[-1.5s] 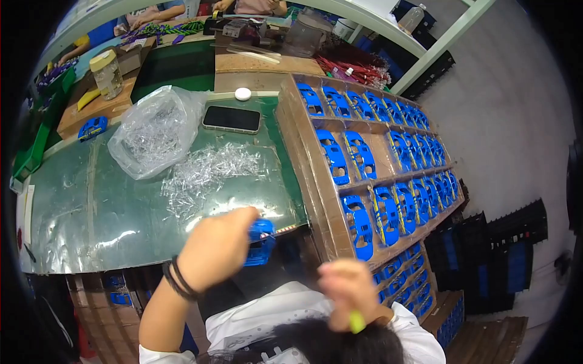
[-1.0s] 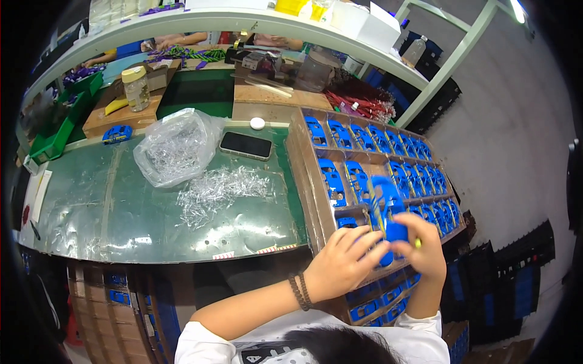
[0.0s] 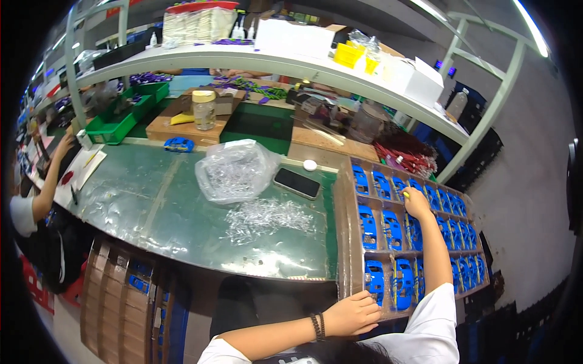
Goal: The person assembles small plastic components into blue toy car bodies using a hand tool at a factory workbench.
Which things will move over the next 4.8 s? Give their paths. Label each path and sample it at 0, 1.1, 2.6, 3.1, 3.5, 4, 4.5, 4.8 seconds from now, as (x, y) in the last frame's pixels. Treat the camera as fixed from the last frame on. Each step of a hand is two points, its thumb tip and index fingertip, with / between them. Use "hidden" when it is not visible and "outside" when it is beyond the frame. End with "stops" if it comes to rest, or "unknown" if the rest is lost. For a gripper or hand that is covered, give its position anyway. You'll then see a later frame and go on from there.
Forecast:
blue toy car body: (400, 189) (181, 292) (273, 286) (266, 290) (366, 292) (409, 183) (400, 186) (397, 185)
yellow-handled screwdriver: (406, 195) (243, 229) (282, 260) (287, 263) (407, 342) (417, 190) (409, 183) (387, 185)
left hand: (376, 326)/(379, 314) (173, 292)/(169, 282) (264, 264)/(261, 261) (263, 270)/(262, 267) (357, 350)/(356, 348) (365, 326)/(374, 315) (366, 325)/(377, 314) (362, 327)/(376, 315)
right hand: (405, 195)/(400, 189) (234, 242)/(248, 240) (276, 265)/(280, 262) (270, 271)/(280, 266) (363, 349)/(390, 321) (410, 201)/(410, 186) (400, 185)/(407, 190) (380, 186)/(389, 185)

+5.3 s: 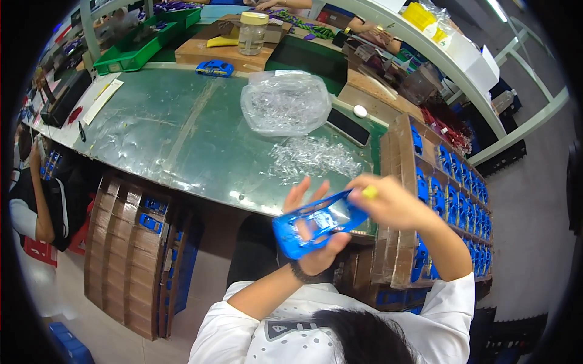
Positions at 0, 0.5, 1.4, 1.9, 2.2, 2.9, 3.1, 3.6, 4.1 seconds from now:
blue toy car body: (319, 223) (254, 260) (313, 241) (317, 239) (316, 242) (311, 240) (312, 239) (312, 236) (398, 273)
yellow-handled screwdriver: (369, 193) (275, 168) (330, 211) (325, 212) (321, 211) (315, 210) (314, 209) (323, 202) (414, 309)
left hand: (347, 241)/(295, 187) (238, 247)/(256, 240) (306, 226)/(297, 207) (310, 225)/(301, 208) (309, 215)/(306, 211) (303, 212)/(307, 206) (303, 212)/(306, 205) (305, 210)/(307, 204) (372, 307)/(377, 307)
right hand: (353, 194)/(354, 190) (270, 178)/(274, 172) (316, 215)/(319, 210) (318, 216)/(323, 215) (315, 215)/(320, 217) (315, 215)/(319, 212) (316, 215)/(318, 210) (316, 209)/(320, 206) (386, 322)/(396, 293)

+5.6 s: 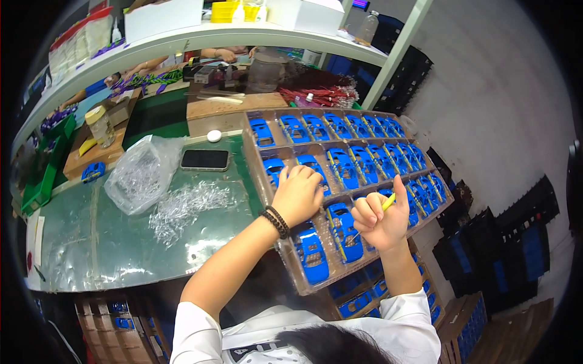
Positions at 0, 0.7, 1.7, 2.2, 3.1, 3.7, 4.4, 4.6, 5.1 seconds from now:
blue toy car body: (312, 173) (222, 181) (182, 285) (206, 283) (214, 273) (217, 272) (220, 281) (252, 299) (320, 173)
blue toy car body: (274, 171) (274, 171) (274, 171) (274, 171) (274, 171) (274, 171) (274, 171) (274, 171) (287, 180)
yellow-handled screwdriver: (388, 202) (387, 285) (188, 232) (197, 224) (214, 249) (210, 243) (233, 266) (314, 326) (342, 182)
left hand: (320, 191)/(319, 182) (234, 204)/(207, 177) (171, 281)/(171, 272) (194, 279)/(181, 262) (202, 268)/(189, 251) (190, 256)/(188, 252) (204, 282)/(203, 281) (256, 336)/(252, 345) (300, 188)/(291, 175)
right hand: (399, 175)/(386, 217) (434, 262)/(427, 259) (184, 242)/(186, 237) (196, 226)/(195, 221) (206, 253)/(208, 251) (203, 251)/(210, 247) (214, 277)/(219, 270) (279, 354)/(276, 317) (333, 192)/(327, 185)

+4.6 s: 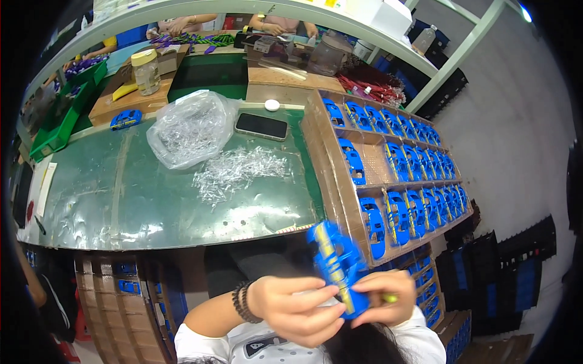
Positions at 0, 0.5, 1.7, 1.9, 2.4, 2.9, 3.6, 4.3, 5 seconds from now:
blue toy car body: (338, 269) (380, 163) stops
blue toy car body: (352, 161) (355, 163) (188, 275) (212, 257) (260, 241) (264, 248) (259, 244) (263, 244) (334, 174)
yellow-handled screwdriver: (390, 298) (397, 176) (231, 193) (251, 182) (284, 209) (270, 221) (260, 211) (260, 210) (412, 280)
left hand: (333, 309)/(335, 318) (363, 173)/(355, 159) (171, 277)/(178, 268) (193, 257)/(203, 251) (249, 234)/(252, 230) (256, 242)/(241, 225) (241, 223)/(237, 219) (244, 223)/(239, 219) (319, 196)/(327, 165)
right hand: (348, 328)/(355, 289) (389, 183)/(384, 176) (228, 201)/(230, 197) (242, 186)/(244, 183) (265, 214)/(268, 210) (260, 224)/(262, 223) (258, 219)/(256, 212) (259, 219)/(255, 213) (437, 302)/(427, 297)

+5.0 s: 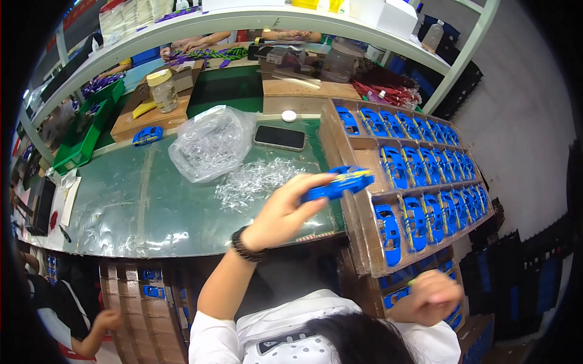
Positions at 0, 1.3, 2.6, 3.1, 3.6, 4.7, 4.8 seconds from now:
blue toy car body: (337, 184) hidden (368, 167) stops
blue toy car body: (347, 120) (260, 154) (275, 249) (284, 252) (283, 253) (294, 180) (324, 141)
yellow-handled screwdriver: (413, 283) hidden (292, 203) (292, 226) hidden hidden hidden
left hand: (323, 205)/(329, 176) (292, 190)/(288, 168) (266, 243)/(252, 228) (275, 246)/(260, 228) (267, 234)/(265, 229) (279, 190)/(280, 164) (324, 160)/(330, 141)
right hand: (438, 304)/(427, 300) (279, 145)/(292, 136) (274, 210)/(275, 210) (282, 233)/(284, 231) (277, 230)/(283, 228) (312, 302)/(330, 301) (352, 317)/(339, 312)

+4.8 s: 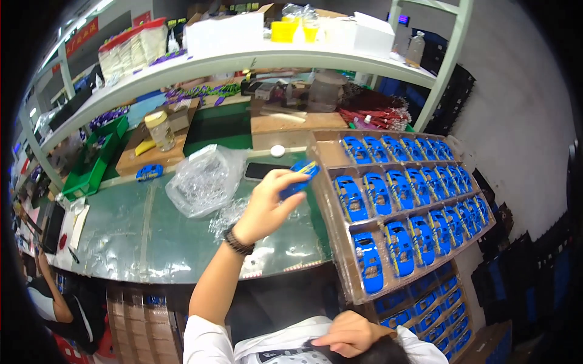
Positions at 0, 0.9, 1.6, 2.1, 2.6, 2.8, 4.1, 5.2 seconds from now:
blue toy car body: (297, 179) (327, 149) stops
blue toy car body: hidden hidden hidden (370, 302) (370, 302) (374, 304) (248, 294) (261, 289)
yellow-handled screwdriver: hidden hidden hidden hidden hidden hidden (297, 237) (284, 261)
left hand: (299, 197)/(304, 178) (366, 303)/(375, 292) (332, 313)/(333, 306) (353, 305)/(347, 291) (351, 310)/(344, 297) (351, 308)/(343, 297) (263, 295)/(246, 269) (268, 278)/(257, 258)
right hand: (329, 347)/(316, 341) (428, 276)/(438, 269) (373, 316)/(381, 318) (374, 353)/(379, 343) (368, 354)/(371, 350) (357, 312)/(362, 305) (281, 234)/(280, 228) (276, 262)/(279, 262)

